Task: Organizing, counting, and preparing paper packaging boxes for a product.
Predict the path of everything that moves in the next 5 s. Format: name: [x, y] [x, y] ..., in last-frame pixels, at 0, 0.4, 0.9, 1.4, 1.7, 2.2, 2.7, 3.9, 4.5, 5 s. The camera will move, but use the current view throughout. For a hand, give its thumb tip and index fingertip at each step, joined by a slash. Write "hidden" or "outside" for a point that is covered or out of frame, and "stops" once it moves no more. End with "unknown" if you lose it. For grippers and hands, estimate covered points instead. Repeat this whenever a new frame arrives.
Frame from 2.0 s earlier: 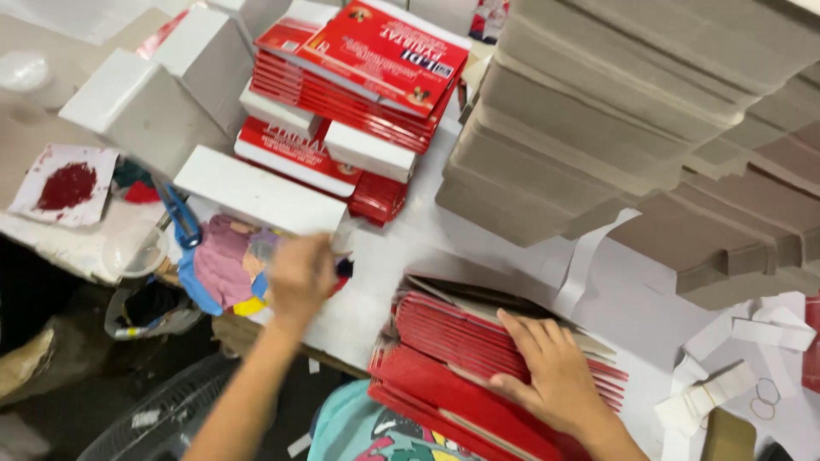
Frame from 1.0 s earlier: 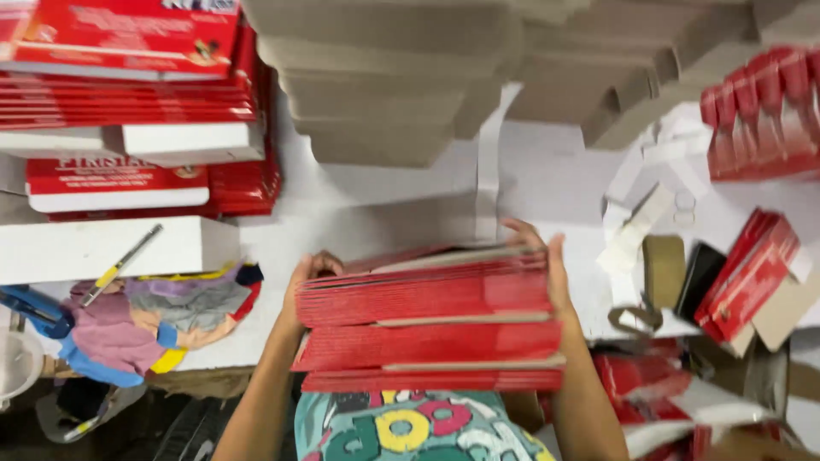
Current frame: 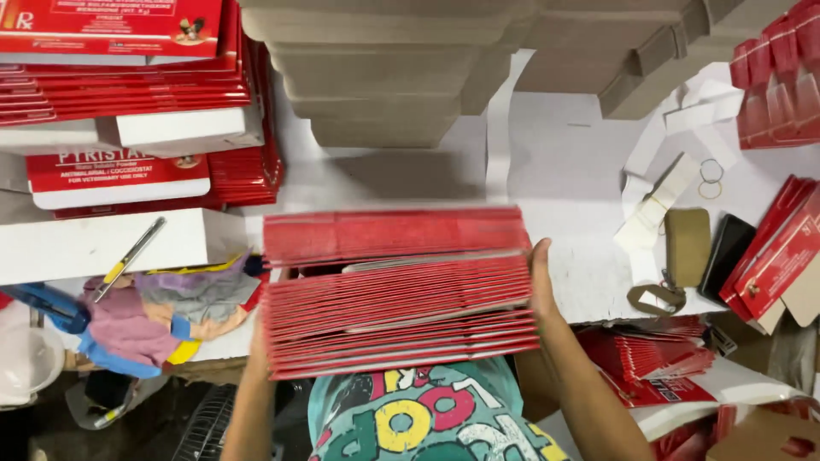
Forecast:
thick stack of flat red cartons: [400, 295] [400, 302] [401, 292] [400, 303] [408, 316] [418, 286] [400, 314] [405, 305] [398, 320] [387, 313]
left hand: [265, 289]/[286, 273] [457, 334]/[459, 265] [404, 327]/[382, 252] [224, 240]/[265, 206] [277, 274]/[302, 253] [281, 278]/[318, 262] [277, 300]/[303, 287] [294, 262]/[313, 263] [265, 305]/[293, 274] [294, 299]/[316, 270]
right hand: [551, 234]/[500, 227] [539, 216]/[479, 231] [541, 215]/[481, 226] [538, 214]/[491, 231] [540, 257]/[491, 242] [553, 257]/[515, 244] [522, 262]/[495, 239] [519, 242]/[498, 257] [541, 290]/[507, 248] [531, 272]/[501, 240]

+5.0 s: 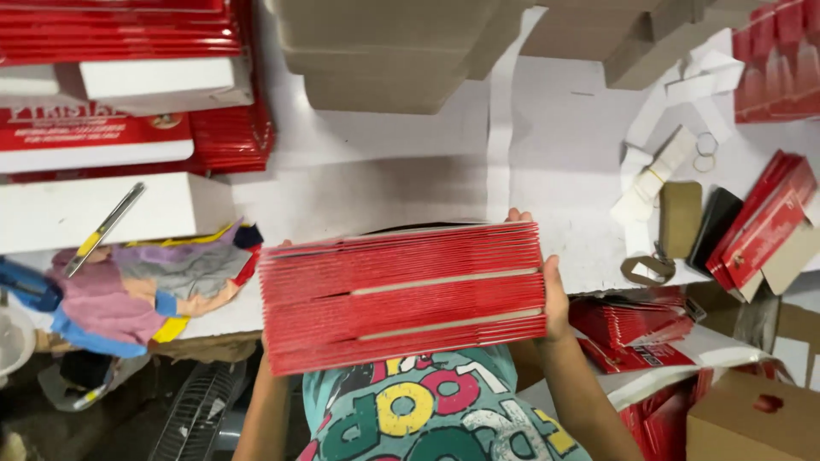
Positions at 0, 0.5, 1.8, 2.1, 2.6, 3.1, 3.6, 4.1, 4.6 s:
thick stack of flat red cartons: [404, 295] [410, 298] [400, 304] [397, 302] [407, 300] [398, 263] [407, 272] [381, 290] [368, 283]
left hand: [301, 279]/[322, 248] [291, 286]/[309, 255] [320, 319]/[311, 262] [330, 313]/[311, 259] [321, 310]/[308, 268] [278, 349]/[286, 236] [288, 327]/[305, 206] [321, 315]/[307, 270] [276, 343]/[251, 301]
right hand: [559, 254]/[523, 220] [514, 319]/[532, 229] [505, 355]/[487, 241] [487, 331]/[497, 235] [501, 313]/[487, 244] [467, 298]/[469, 235] [440, 298]/[448, 229] [487, 316]/[472, 238] [484, 315]/[467, 218]

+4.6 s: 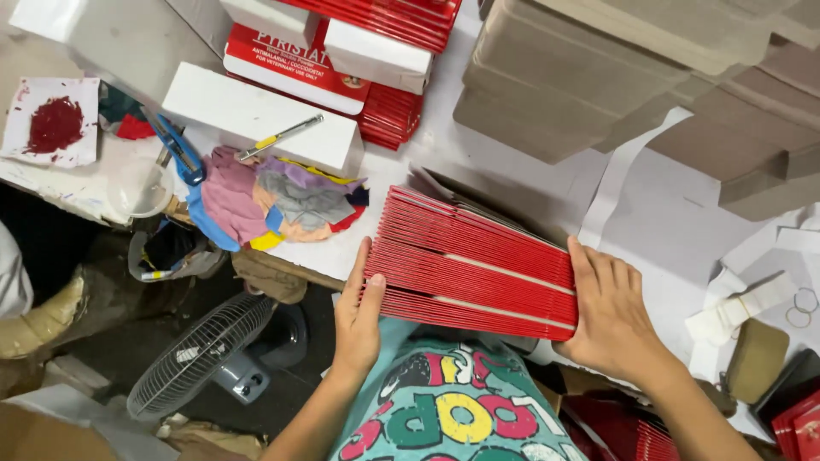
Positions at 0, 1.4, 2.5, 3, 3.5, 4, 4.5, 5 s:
thick stack of flat red cartons: [470, 260] [469, 305] [484, 311] [468, 307] [469, 302] [475, 304] [462, 296] [483, 270]
left hand: [380, 277]/[367, 239] [352, 235]/[379, 224] [382, 251]/[393, 220] [389, 279]/[391, 233] [387, 262]/[395, 218] [396, 260]/[402, 232] [394, 261]/[402, 233] [398, 275]/[409, 242]
right hand: [556, 331]/[578, 237] [634, 305]/[588, 268] [592, 331]/[585, 296] [548, 350]/[593, 281] [558, 361]/[618, 278] [576, 380]/[616, 281] [552, 340]/[599, 267] [586, 323]/[604, 252]

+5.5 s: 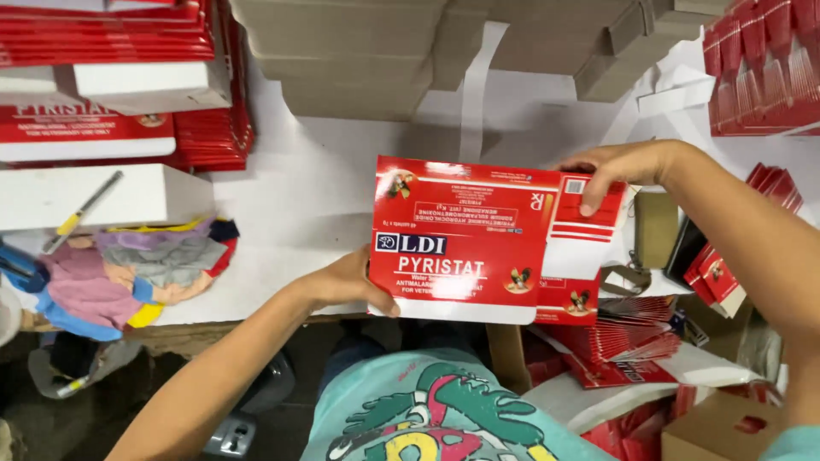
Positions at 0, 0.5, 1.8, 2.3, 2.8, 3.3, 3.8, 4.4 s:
thick stack of flat red cartons: [487, 243] [476, 222] [483, 228] stops
small batch of flat red Pyristat cartons: hidden hidden hidden hidden hidden [542, 196] [703, 195] [704, 214]
left hand: [388, 318]/[397, 252] [408, 292]/[385, 248] [474, 295]/[494, 200] [474, 291]/[479, 185] [383, 186]/[368, 173] [381, 175]/[378, 169] [401, 184]/[380, 165] [394, 190]/[377, 163]
right hand: [581, 213]/[546, 181] [553, 194]/[521, 186] [468, 342]/[466, 335] [586, 237]/[595, 235] [577, 207]/[587, 202] [645, 216]/[642, 208] [729, 277]/[720, 252] [738, 299]/[728, 272]

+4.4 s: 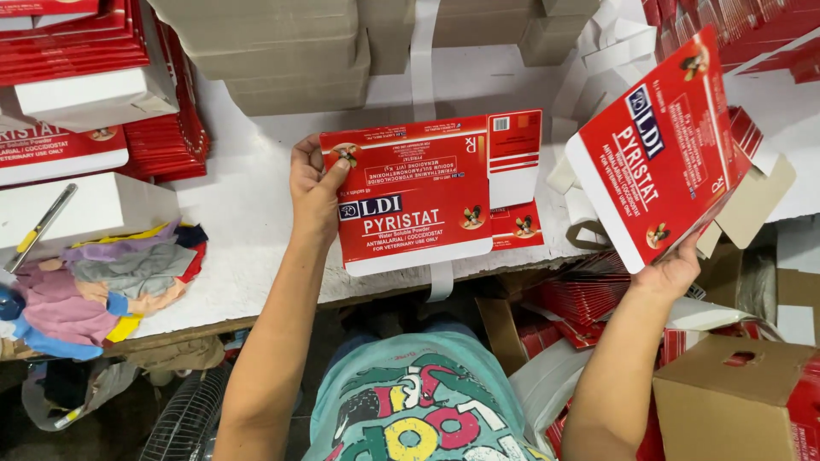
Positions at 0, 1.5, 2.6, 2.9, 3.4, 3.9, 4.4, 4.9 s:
small batch of flat red Pyristat cartons: [660, 154] [495, 109] [402, 137] [420, 150] [384, 209] [527, 80] [491, 150] hidden
small batch of flat red Pyristat cartons: [429, 190] [329, 208] [399, 274] [399, 305] [401, 352] [350, 332] [291, 330] [189, 361]
left hand: [343, 161]/[324, 138] [214, 229]/[187, 181] [279, 269]/[285, 238] [295, 289]/[295, 261] [289, 324]/[309, 284] [245, 339]/[259, 315] [169, 313]/[214, 284] [129, 413]/[93, 374]
right hand: [701, 231]/[689, 207] [485, 158]/[477, 131] [588, 118]/[561, 115] [620, 115]/[590, 122] [526, 171]/[505, 171] [757, 92]/[731, 81] [736, 121]/[709, 98] [305, 260]/[307, 198]

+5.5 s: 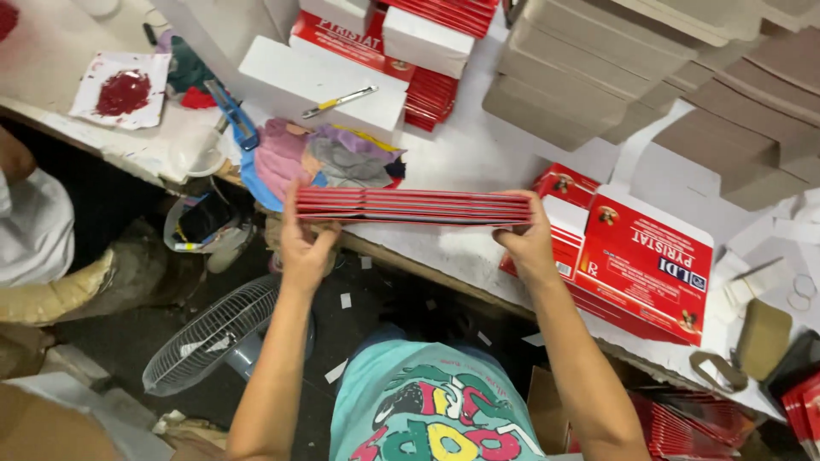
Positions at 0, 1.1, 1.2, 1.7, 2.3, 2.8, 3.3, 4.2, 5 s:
thick stack of flat red cartons: [618, 256] [618, 256] [618, 256] [618, 256] [654, 256] [664, 267] [675, 267] [645, 267] [663, 260]
small batch of flat red Pyristat cartons: [413, 206] [465, 229] [524, 225] [628, 248] hidden hidden hidden hidden hidden
left hand: [338, 224]/[297, 180] [324, 151]/[346, 172] [392, 131]/[411, 144] [593, 173]/[571, 141] [564, 230]/[549, 226] [580, 251]/[566, 215] [570, 259]/[569, 214] [540, 227]/[537, 208] [536, 229]/[542, 203]
right hand: [492, 232]/[504, 200] [581, 266]/[603, 238] [648, 261]/[684, 230] [741, 242]/[751, 228] [696, 255]/[679, 252] [707, 272]/[689, 261] [698, 337]/[748, 281] [681, 343]/[708, 300] [730, 325]/[792, 254]

